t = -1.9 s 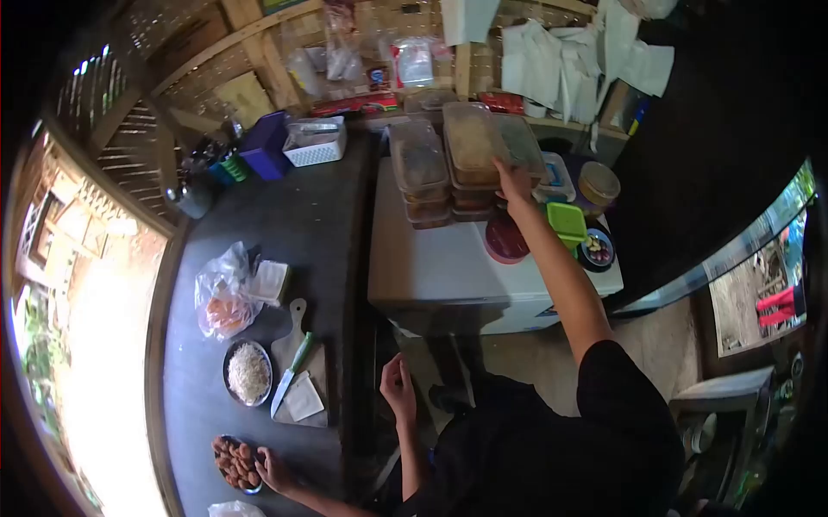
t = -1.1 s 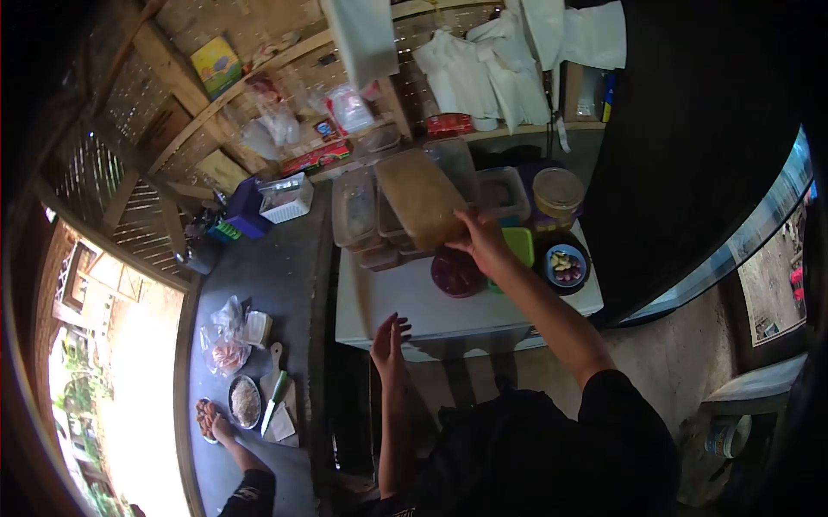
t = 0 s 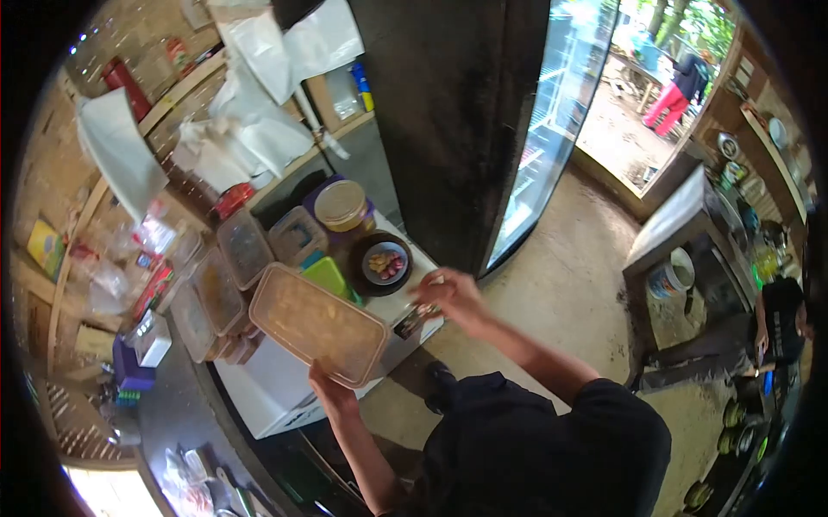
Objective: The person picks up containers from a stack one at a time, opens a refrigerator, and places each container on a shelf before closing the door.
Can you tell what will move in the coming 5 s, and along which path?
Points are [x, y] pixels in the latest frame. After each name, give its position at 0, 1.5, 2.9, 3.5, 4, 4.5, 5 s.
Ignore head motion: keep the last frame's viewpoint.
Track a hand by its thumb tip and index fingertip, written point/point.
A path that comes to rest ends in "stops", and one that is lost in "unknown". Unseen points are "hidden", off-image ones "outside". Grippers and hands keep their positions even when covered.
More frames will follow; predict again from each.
clear lidded container of pale yellow food: [318, 323] [459, 240] [533, 55] [502, 49] [498, 50] [498, 42] [508, 46]
black-framed glass refrigerator door: [554, 123] [547, 93] [646, 124] stops
left hand: [314, 361]/[318, 345] [477, 265]/[469, 256] [538, 47]/[532, 50] [489, 44]/[486, 47] [492, 45]/[487, 46] [530, 44]/[522, 42] [449, 176]/[439, 175]
right hand: [424, 290]/[423, 284] [542, 177]/[567, 147] [581, 68]/[589, 57] [525, 51]/[530, 37] [518, 52]/[526, 45] [520, 53]/[519, 53] [525, 128]/[516, 120]

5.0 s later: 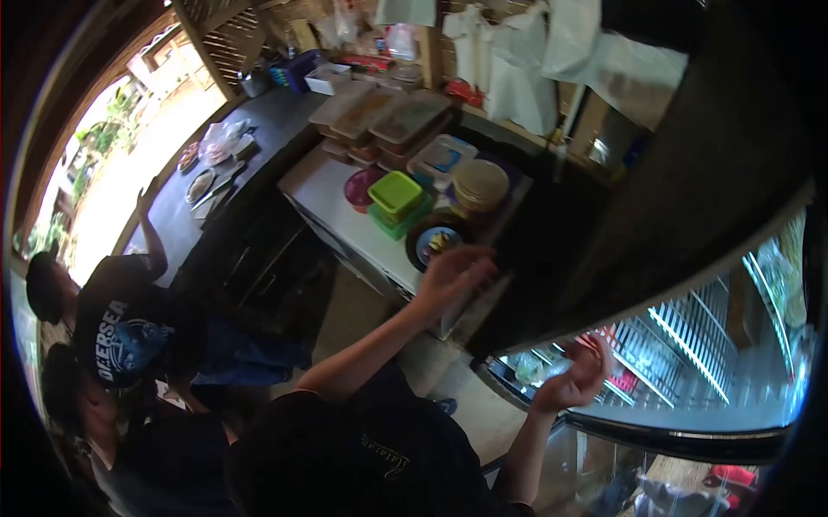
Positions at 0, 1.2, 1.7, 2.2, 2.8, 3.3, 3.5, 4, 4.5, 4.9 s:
clear lidded container of greens and chilies: [408, 116] [407, 111] [414, 125] [488, 335] [698, 382] [720, 300] [724, 286] [718, 291] hidden hidden
left hand: [486, 265]/[492, 256] [382, 126]/[376, 130] [386, 96]/[412, 107] [482, 271]/[500, 290] [677, 440]/[692, 377] [716, 287]/[720, 285] [717, 271]/[713, 268] [718, 301]/[718, 301] [492, 271]/[509, 249] [332, 152]/[340, 159]
right hand: [588, 354]/[600, 339] [403, 118]/[418, 130] [419, 137]/[430, 146] [489, 407]/[517, 384] [699, 438]/[699, 423] [743, 319]/[742, 325] [729, 331]/[733, 320] [730, 319]/[733, 303] [652, 413]/[657, 405] [405, 148]/[408, 145]

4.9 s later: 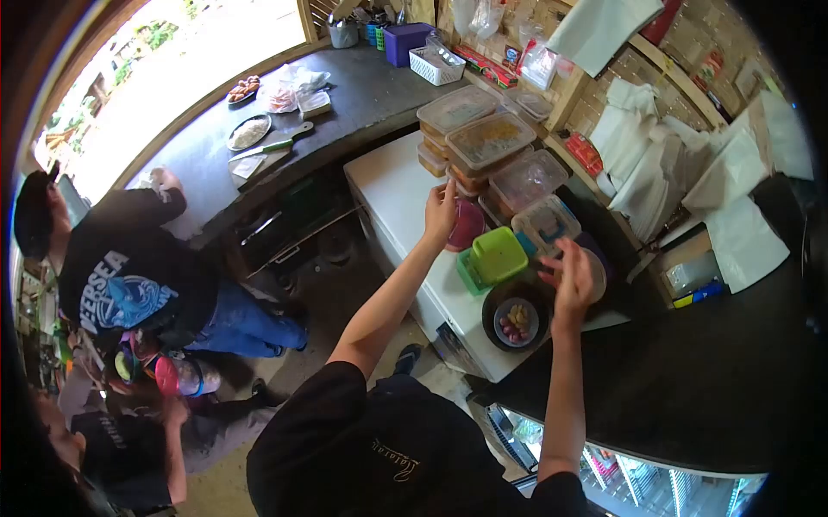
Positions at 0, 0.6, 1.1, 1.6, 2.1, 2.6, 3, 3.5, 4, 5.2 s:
clear lidded container of yellow and green vegetables: [490, 140] [490, 141] [504, 138] [570, 290] outside [675, 497] [708, 432] [712, 413] [713, 433] hidden
left hand: [451, 180]/[450, 186] [464, 147]/[463, 160] [478, 156]/[469, 164] [556, 201]/[562, 202] [620, 494]/[614, 481] [700, 483]/[700, 458] [712, 446]/[715, 424] [713, 397]/[713, 384] [691, 491]/[707, 466] [422, 110]/[418, 117]
right hand: [569, 251]/[566, 240] [481, 163]/[485, 169] [493, 157]/[488, 161] [609, 357]/[597, 344] outside outside [710, 463]/[704, 461] [700, 455]/[708, 447] [714, 445]/[716, 441] [453, 124]/[463, 135]

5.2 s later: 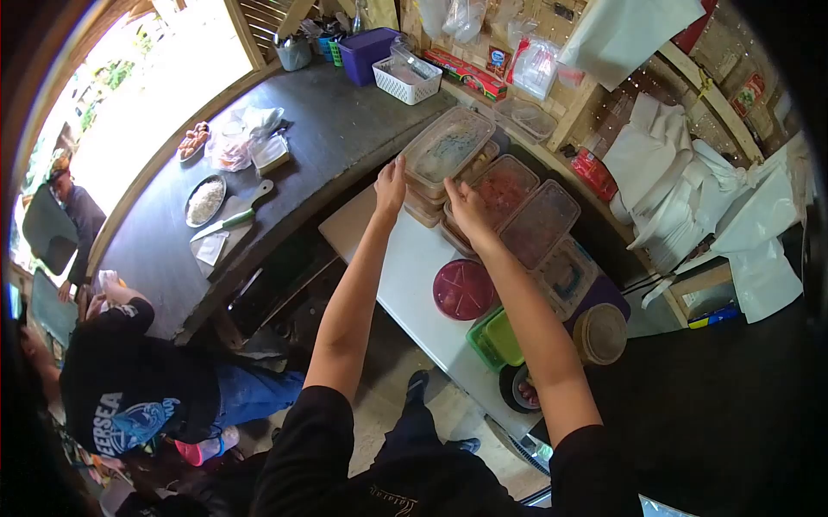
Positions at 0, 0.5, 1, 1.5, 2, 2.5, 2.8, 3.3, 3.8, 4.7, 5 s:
misted lidded container of green vegetables: [446, 149] [452, 151] [567, 368] outside outside [728, 488] [728, 477] [725, 486] hidden hidden hidden
left hand: [401, 158]/[397, 162] [434, 175]/[425, 177] [550, 314]/[563, 293] outside unknown
right hand: [446, 181]/[458, 185] [474, 176]/[465, 177] [639, 427]/[620, 413] outside unknown

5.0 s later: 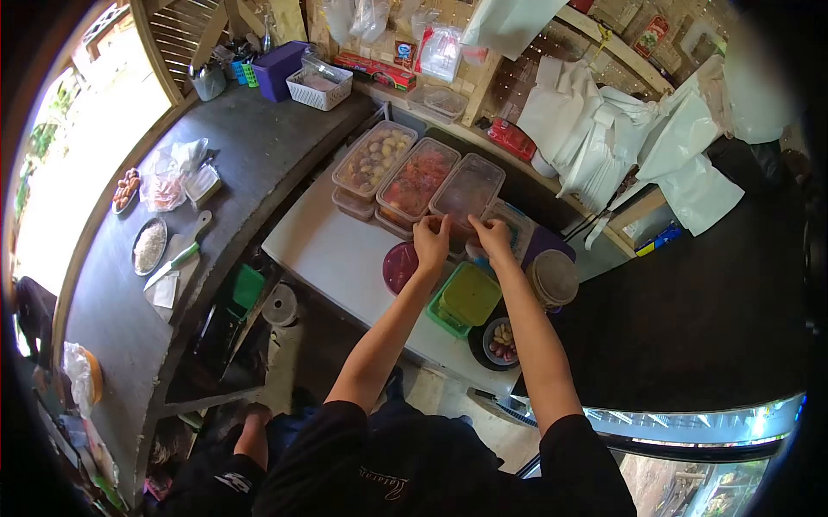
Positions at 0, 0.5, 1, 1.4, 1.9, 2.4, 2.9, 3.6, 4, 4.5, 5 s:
clear lidded container of red onions: [467, 194] [476, 181] [567, 334] [633, 481] [701, 445] [725, 380] [724, 366] hidden hidden hidden hidden
left hand: [447, 216]/[439, 221] [435, 212]/[440, 223] [543, 275]/[548, 273] [616, 458]/[612, 441] [691, 472]/[699, 436] [729, 401]/[732, 376] [735, 364]/[726, 347] [666, 486]/[686, 473] [520, 335]/[524, 326] [381, 206]/[375, 217] [399, 203]/[394, 213]
right hand: [472, 218]/[478, 227] [489, 216]/[485, 216] [611, 379]/[600, 369] [651, 511]/[647, 487] [692, 474]/[693, 463] [741, 403]/[737, 394] [728, 386]/[739, 377] [714, 457]/[718, 449] [654, 376]/[657, 361] [437, 214]/[451, 199] [420, 200]/[430, 209]

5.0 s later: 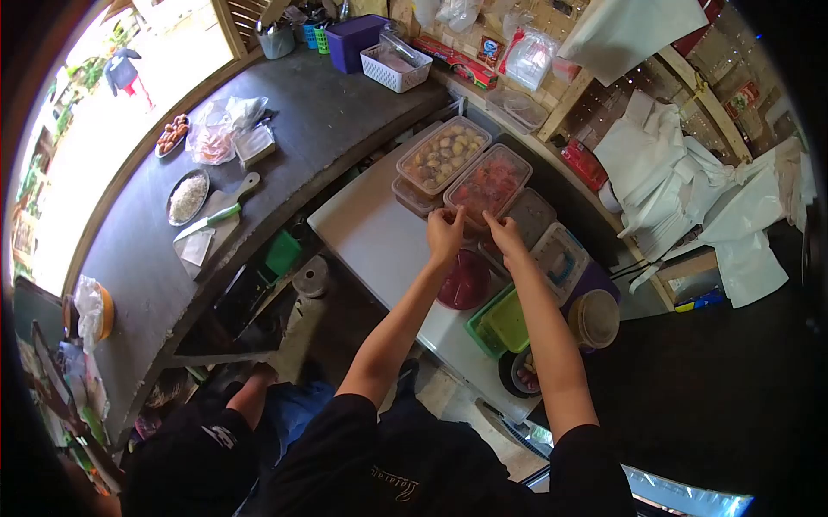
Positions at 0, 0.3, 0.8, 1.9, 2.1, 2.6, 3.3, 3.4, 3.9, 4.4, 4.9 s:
clear lidded container of chopped tomatoes: [488, 185] [496, 181] [540, 227] outside [692, 490] [715, 441] [720, 415] [719, 403] hidden hidden hidden
left hand: [463, 208]/[455, 218] [480, 206]/[472, 211] [495, 194]/[495, 204] outside/[672, 498] outside/[695, 499] [714, 476]/[720, 453] [736, 428]/[732, 402] [731, 405]/[731, 383] [681, 513]/[696, 500] [579, 402]/[589, 387] [395, 176]/[393, 179]
right hand: [486, 210]/[492, 221] [504, 198]/[505, 209] [578, 279]/[564, 273] outside outside/[683, 513] [721, 469]/[719, 459] [732, 445]/[727, 441] [733, 439]/[727, 436] [703, 504]/[704, 503] [660, 458]/[662, 443] [466, 200]/[461, 201]

